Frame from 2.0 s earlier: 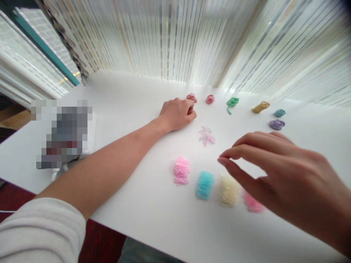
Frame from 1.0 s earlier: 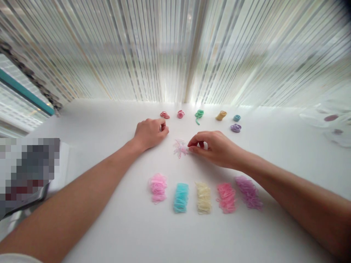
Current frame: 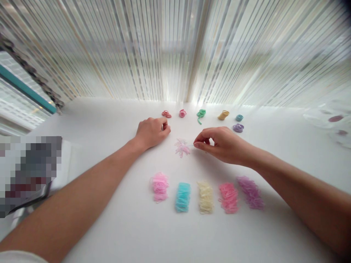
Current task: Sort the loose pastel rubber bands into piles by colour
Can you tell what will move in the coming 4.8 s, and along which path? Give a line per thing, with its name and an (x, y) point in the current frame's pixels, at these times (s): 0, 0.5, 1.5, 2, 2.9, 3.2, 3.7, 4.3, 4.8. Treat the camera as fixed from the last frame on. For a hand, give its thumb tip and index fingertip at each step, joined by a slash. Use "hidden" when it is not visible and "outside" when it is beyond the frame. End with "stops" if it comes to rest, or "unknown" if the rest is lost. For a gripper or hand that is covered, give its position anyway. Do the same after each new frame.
pale yellow rubber band: (191, 146) (192, 153) (193, 187) (197, 187) hidden hidden hidden hidden hidden
right hand: (196, 144)/(196, 148) (197, 149)/(198, 155) (191, 182)/(190, 190) (194, 181)/(193, 189) (197, 150)/(192, 147) (191, 143)/(189, 142) (188, 143)/(187, 143) (191, 140)/(191, 143) (194, 141)/(194, 144)

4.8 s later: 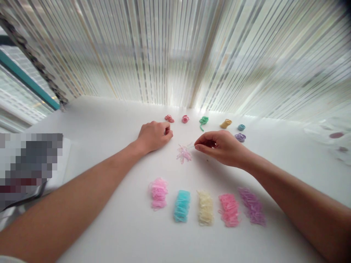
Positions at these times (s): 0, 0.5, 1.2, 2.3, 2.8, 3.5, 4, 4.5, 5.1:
pale yellow rubber band: (191, 145) (191, 150) (194, 211) (194, 211) hidden hidden hidden hidden hidden
right hand: (196, 148)/(196, 150) (197, 152)/(200, 156) (199, 213)/(194, 218) (193, 213)/(188, 214) (223, 186)/(218, 186) (224, 145)/(222, 144) (195, 142)/(193, 139) unknown

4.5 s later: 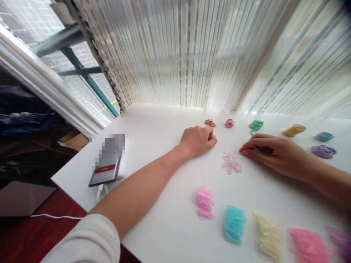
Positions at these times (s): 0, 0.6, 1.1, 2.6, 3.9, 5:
light purple rubber band: (241, 151) (244, 151) (241, 152) (239, 147) outside outside
left hand: (213, 137)/(208, 141) (214, 138)/(212, 141) (214, 138)/(211, 141) (212, 134)/(207, 138) (213, 134)/(207, 136) (212, 132)/(205, 135)

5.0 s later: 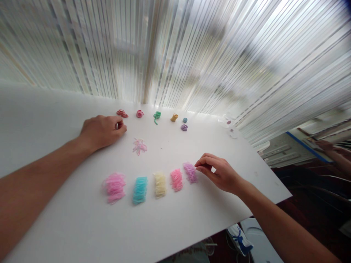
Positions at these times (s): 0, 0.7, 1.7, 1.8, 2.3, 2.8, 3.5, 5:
right hand: (198, 167)/(197, 169) (181, 128)/(183, 130) (152, 130)/(154, 132) stops

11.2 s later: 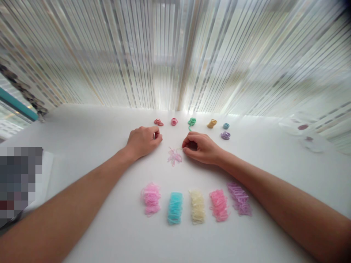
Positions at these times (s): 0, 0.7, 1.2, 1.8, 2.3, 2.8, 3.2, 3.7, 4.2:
pale yellow rubber band: (179, 148) (180, 147) (180, 147) (200, 142) (203, 205) (201, 208) (200, 207) hidden hidden
right hand: (186, 149)/(184, 150) (185, 147)/(184, 148) (186, 148)/(185, 148) (204, 141)/(206, 143) (213, 208)/(213, 214) (210, 210)/(210, 217) (210, 210)/(209, 215) (231, 183)/(230, 187) (240, 143)/(238, 140)

